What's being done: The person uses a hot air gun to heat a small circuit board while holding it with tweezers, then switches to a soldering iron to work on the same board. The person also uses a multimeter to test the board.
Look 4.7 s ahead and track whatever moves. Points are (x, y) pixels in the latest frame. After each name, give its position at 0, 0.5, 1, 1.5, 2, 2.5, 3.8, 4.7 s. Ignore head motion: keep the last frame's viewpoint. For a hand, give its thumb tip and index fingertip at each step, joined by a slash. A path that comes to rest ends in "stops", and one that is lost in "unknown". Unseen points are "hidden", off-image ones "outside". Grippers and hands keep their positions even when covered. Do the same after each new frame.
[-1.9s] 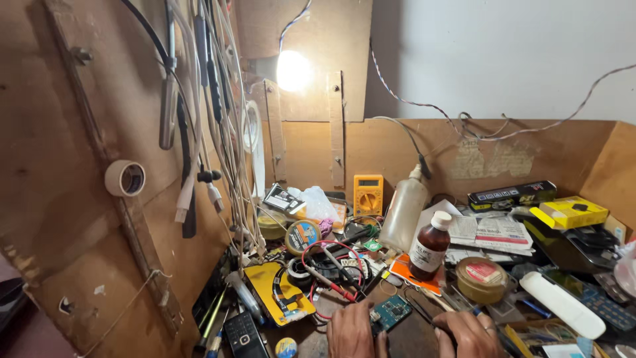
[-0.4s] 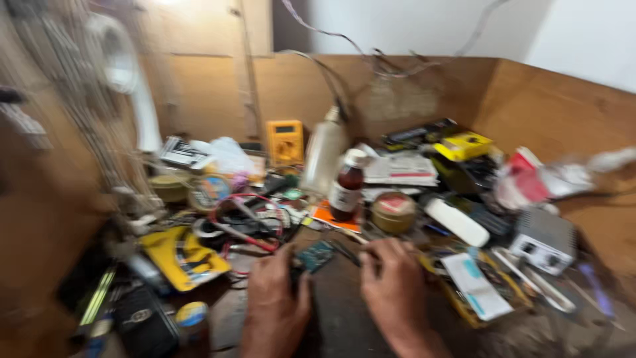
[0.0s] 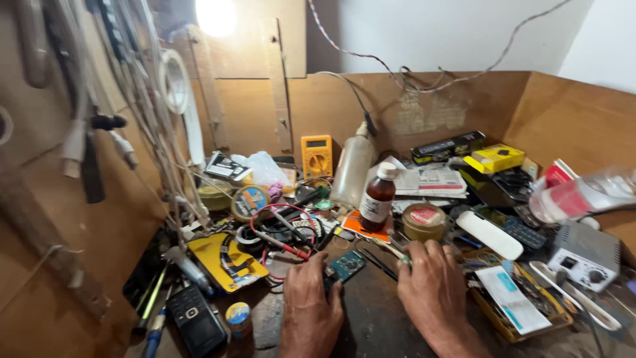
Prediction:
white and green toothbrush: (400, 257) (401, 241) (378, 252) (356, 267) (373, 255) (358, 266) (342, 272) (361, 265)
left hand: (338, 286)/(324, 253) (343, 283)/(326, 254) (347, 282)/(330, 265) (345, 285)/(331, 266) (344, 282)/(321, 242) (343, 284)/(316, 244) (341, 285)/(300, 239) (343, 286)/(308, 243)
right hand: (400, 264)/(409, 252) (405, 251)/(410, 247) (379, 259)/(377, 243) (364, 282)/(349, 260) (380, 252)/(370, 237) (369, 280)/(359, 263) (362, 283)/(346, 259) (369, 283)/(356, 262)

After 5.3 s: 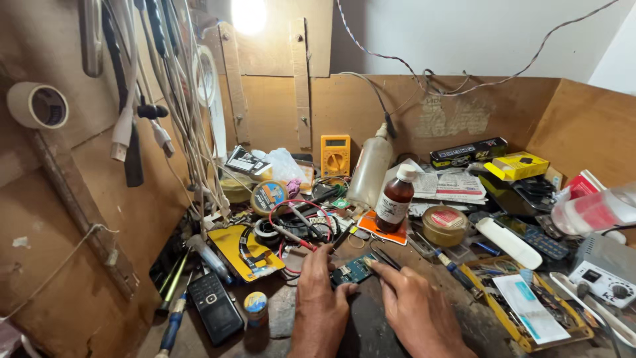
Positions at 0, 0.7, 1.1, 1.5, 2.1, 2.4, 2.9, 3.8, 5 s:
white and green toothbrush: (374, 265) (376, 281) (376, 277) (389, 265) (373, 260) (383, 255) (364, 259) (366, 259) hidden
right hand: (386, 285)/(375, 262) (385, 292)/(374, 271) (381, 288)/(375, 269) (395, 276)/(388, 262) (384, 271)/(379, 257) (390, 269)/(389, 259) (379, 271)/(368, 251) (378, 272)/(372, 257) (384, 266)/(380, 252)

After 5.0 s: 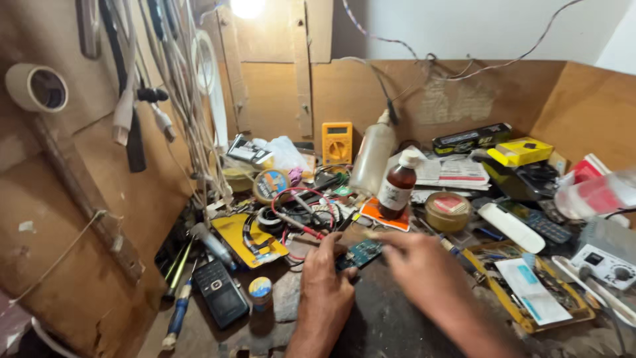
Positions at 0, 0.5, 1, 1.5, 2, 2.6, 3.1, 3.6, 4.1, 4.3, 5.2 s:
white and green toothbrush: hidden (368, 247) (372, 254) (368, 246) (369, 248) (425, 241) (418, 249) (443, 265) stops
left hand: (348, 272)/(338, 236) (349, 272)/(339, 237) (349, 272)/(339, 236) (348, 273)/(338, 237) (348, 271)/(337, 236) (352, 270)/(343, 237) (356, 270)/(343, 241) (351, 270)/(342, 243) (348, 269)/(343, 248) stops
right hand: (387, 253)/(382, 239) (387, 259)/(380, 241) (389, 267)/(377, 248) (379, 265)/(368, 247) (384, 263)/(375, 245) (429, 256)/(425, 242) (425, 262)/(431, 253) (470, 261)/(474, 245) (590, 260)/(605, 254) (595, 256)/(606, 254) (626, 283)/(607, 274)

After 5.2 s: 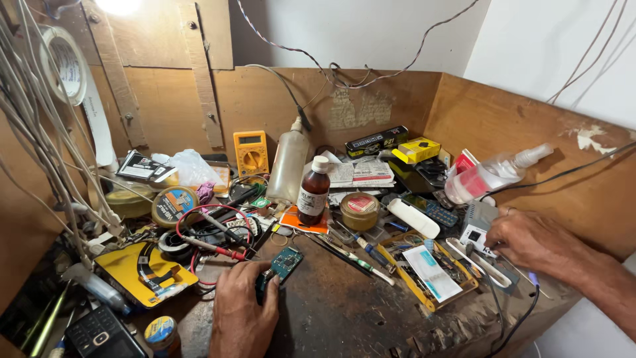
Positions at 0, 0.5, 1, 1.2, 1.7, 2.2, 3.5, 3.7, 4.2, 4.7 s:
purple soldering iron: (532, 277) (532, 277) (532, 277) (532, 277) (524, 251) (424, 259) (323, 238) (327, 246) (331, 252) (337, 256)
left hand: (273, 279)/(268, 261) (274, 278)/(268, 261) (276, 277)/(269, 262) (275, 278)/(270, 262) (277, 282)/(271, 261) (283, 282)/(272, 260) (281, 274)/(271, 247) (278, 274)/(262, 244) (278, 269)/(249, 235) (272, 274)/(249, 239)
right hand: (499, 251)/(486, 245) (501, 249)/(494, 249) (510, 237)/(512, 232) (513, 232)/(520, 234) (519, 256)/(532, 247) (444, 259)/(429, 239) (337, 239)/(325, 231) (331, 251)/(323, 244) (331, 249)/(326, 244) (330, 252)/(328, 254)

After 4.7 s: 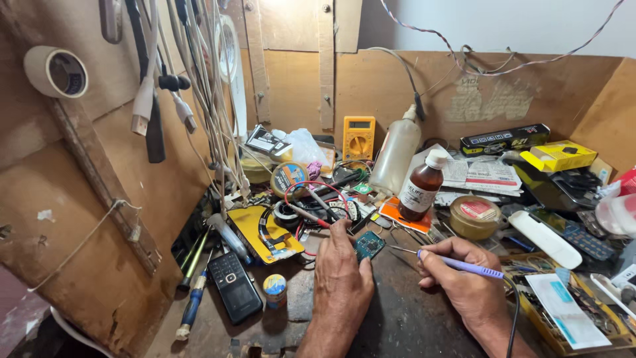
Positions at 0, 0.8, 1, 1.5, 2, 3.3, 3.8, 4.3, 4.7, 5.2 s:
small green circuit board: (367, 246) (366, 245) (367, 246) (365, 245) (365, 246) (366, 246) (365, 246) (354, 247) (356, 247) (360, 247)
purple soldering iron: (445, 262) (440, 262) (439, 262) (441, 263) (439, 264) (438, 266) (443, 261) outside outside outside
left hand: (363, 260)/(346, 222) (363, 261)/(347, 226) (363, 261)/(346, 226) (363, 261)/(342, 227) (363, 260)/(339, 224) (362, 262)/(343, 228) (366, 259)/(340, 222) (358, 259)/(345, 238) (356, 259)/(346, 239) (362, 259)/(351, 238)
right hand: (426, 253)/(423, 254) (418, 256)/(414, 254) (417, 256)/(413, 253) (417, 256)/(413, 254) (416, 258)/(414, 255) (414, 259)/(412, 256) (420, 252)/(421, 247) outside outside outside

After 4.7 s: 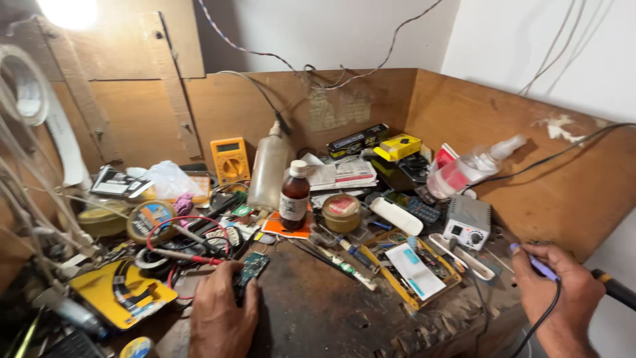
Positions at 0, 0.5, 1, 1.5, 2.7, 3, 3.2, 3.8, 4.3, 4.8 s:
small green circuit board: (251, 270) (255, 268) (257, 267) (255, 267) (258, 266) (262, 264) stops
purple soldering iron: (535, 263) (516, 247) (532, 256) (537, 263) (508, 245) hidden hidden hidden hidden hidden
blue-handled screwdriver: (354, 253) (354, 253) (354, 253) (354, 253) (356, 247) (370, 235) (351, 241) (312, 275) (315, 277) (316, 271)
left hand: (254, 282)/(240, 265) (259, 280)/(243, 262) (258, 280)/(245, 262) (255, 280)/(243, 261) (261, 278)/(242, 254) stops
right hand: (519, 251)/(526, 252) (504, 241)/(511, 238) (515, 246)/(519, 248) (521, 248)/(529, 248) (354, 252)/(365, 243) (364, 237)/(375, 230) (350, 245)/(354, 233) (313, 278)/(311, 264) (315, 278)/(315, 264) (317, 272)/(319, 262)

